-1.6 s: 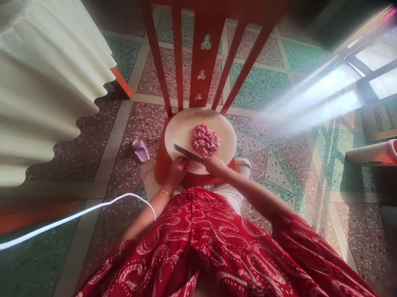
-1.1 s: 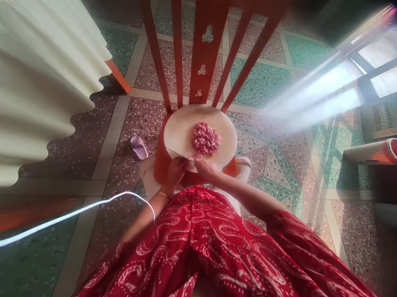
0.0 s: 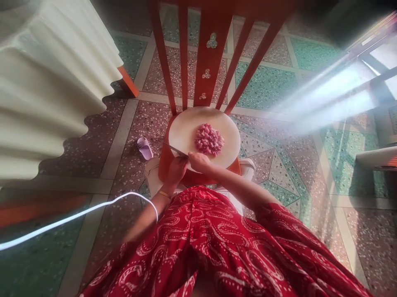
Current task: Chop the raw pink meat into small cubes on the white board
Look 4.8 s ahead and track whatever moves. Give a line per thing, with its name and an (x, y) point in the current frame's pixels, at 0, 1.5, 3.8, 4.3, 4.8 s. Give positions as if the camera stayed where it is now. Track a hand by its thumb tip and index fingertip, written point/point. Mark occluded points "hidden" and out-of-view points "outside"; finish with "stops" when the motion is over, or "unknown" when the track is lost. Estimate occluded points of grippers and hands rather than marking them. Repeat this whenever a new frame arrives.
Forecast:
steel cleaver: (179, 152) (219, 146) hidden hidden (202, 150)
left hand: (187, 162)/(189, 160) (202, 132)/(204, 132) unknown
right hand: (191, 161)/(190, 161) (235, 149)/(232, 149) unknown

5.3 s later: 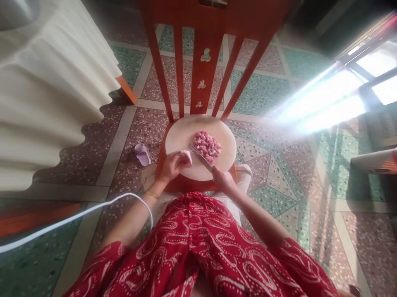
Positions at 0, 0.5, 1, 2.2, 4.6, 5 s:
steel cleaver: (202, 159) (197, 163) (179, 151) (179, 150) (193, 149) (199, 167)
pale pink chunk of pork: (185, 158) (187, 160) (186, 155) (183, 152) (186, 161) (204, 163)
left hand: (181, 162)/(184, 159) (188, 163)/(189, 162) (190, 163)/(190, 161) (189, 163)/(189, 160) (185, 166)/(186, 164) (178, 141)/(180, 136)
right hand: (213, 173)/(213, 172) (211, 178)/(210, 179) (194, 166)/(194, 162) (194, 160)/(193, 157) (203, 162)/(202, 161) (216, 173)/(215, 171)

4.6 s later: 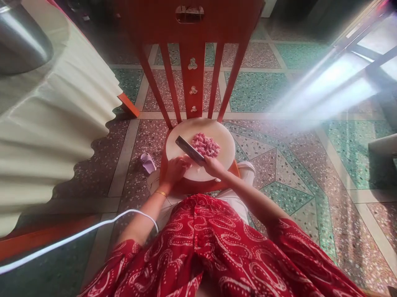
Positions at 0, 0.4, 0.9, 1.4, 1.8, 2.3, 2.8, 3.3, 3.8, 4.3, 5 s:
steel cleaver: (191, 151) (199, 167) (201, 177) (197, 178) (194, 179) (203, 173) (202, 157) (202, 160) (201, 157) (190, 151) (191, 153)
pale pink chunk of pork: (186, 163) (204, 163) (205, 168) (201, 167) (198, 160) (173, 159) (196, 164) (197, 162) hidden hidden hidden
pale pink strip of pork: hidden (189, 155) (196, 156) (184, 146) (176, 148) stops
left hand: (185, 168)/(186, 166) (177, 145)/(178, 140) (191, 161)/(198, 158) (187, 149)/(186, 140) (194, 166)/(199, 159) (175, 165)/(174, 161) (199, 167)/(197, 161) (199, 164)/(201, 161) stops
right hand: (202, 162)/(201, 162) (216, 171)/(215, 170) (218, 174)/(217, 175) (214, 173)/(213, 173) (211, 175)/(210, 175) (216, 173)/(218, 175) (214, 167)/(211, 163) (215, 173)/(213, 172) (212, 167)/(209, 162) (204, 165)/(201, 161) (205, 167)/(203, 164)

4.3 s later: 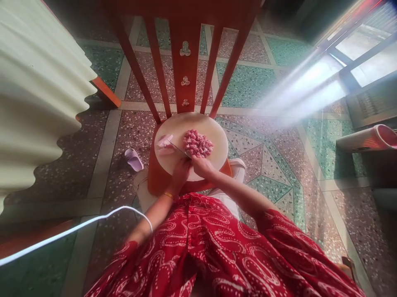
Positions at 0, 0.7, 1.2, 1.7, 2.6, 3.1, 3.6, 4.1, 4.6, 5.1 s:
steel cleaver: (182, 151) (183, 153) (191, 159) (197, 157) (191, 161) (183, 159) (186, 160) (195, 158) (175, 156) (186, 162)
right hand: (197, 165)/(194, 161) (199, 167)/(195, 164) (203, 171)/(200, 169) (211, 173)/(208, 169) (208, 171)/(205, 167) (200, 168)/(196, 165) (201, 171)/(197, 168) (210, 171)/(205, 165) (193, 166)/(190, 164) (203, 171)/(199, 168)

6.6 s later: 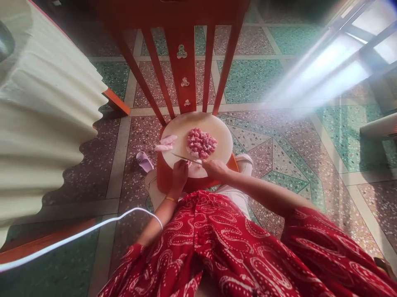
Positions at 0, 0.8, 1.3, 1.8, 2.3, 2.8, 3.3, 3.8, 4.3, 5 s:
steel cleaver: (189, 159) (188, 158) (175, 158) (196, 163) (183, 159) (174, 157) (185, 160) (177, 160) (181, 159) (187, 161)
right hand: (207, 167)/(204, 165) (208, 167)/(204, 164) (192, 164)/(190, 162) (209, 171)/(209, 170) (201, 164)/(199, 162) (192, 164)/(191, 164) (205, 166)/(202, 165) (195, 166)/(192, 164) (197, 167)/(195, 166) (204, 170)/(202, 167)

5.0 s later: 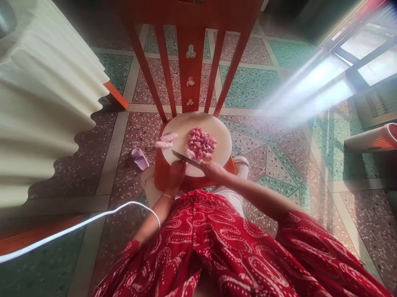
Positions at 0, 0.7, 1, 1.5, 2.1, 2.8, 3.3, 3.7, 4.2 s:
steel cleaver: (188, 159) (186, 152) (196, 132) (203, 149) (199, 161) (196, 154) (210, 162) (201, 149) (198, 154)
pale pink chunk of pork: (186, 163) (190, 163) (197, 159) (194, 158) hidden hidden hidden hidden hidden
pale pink strip of pork: (164, 144) (164, 144) (164, 144) (164, 144) (164, 144) (164, 144) (164, 144) (166, 143) (187, 160)
left hand: (186, 165)/(187, 164) (191, 165)/(192, 164) (197, 160)/(198, 157) (194, 162)/(193, 163) (194, 165)/(195, 165) (195, 164)/(195, 162) (177, 153)/(180, 151) (165, 149)/(168, 144) (192, 167)/(192, 159)
right hand: (204, 169)/(202, 166) (198, 159)/(198, 158) (205, 144)/(205, 145) (215, 159)/(214, 158) (212, 172)/(212, 172) (209, 161)/(207, 160) (223, 163)/(225, 164) (214, 156)/(215, 155) (211, 166)/(211, 164)

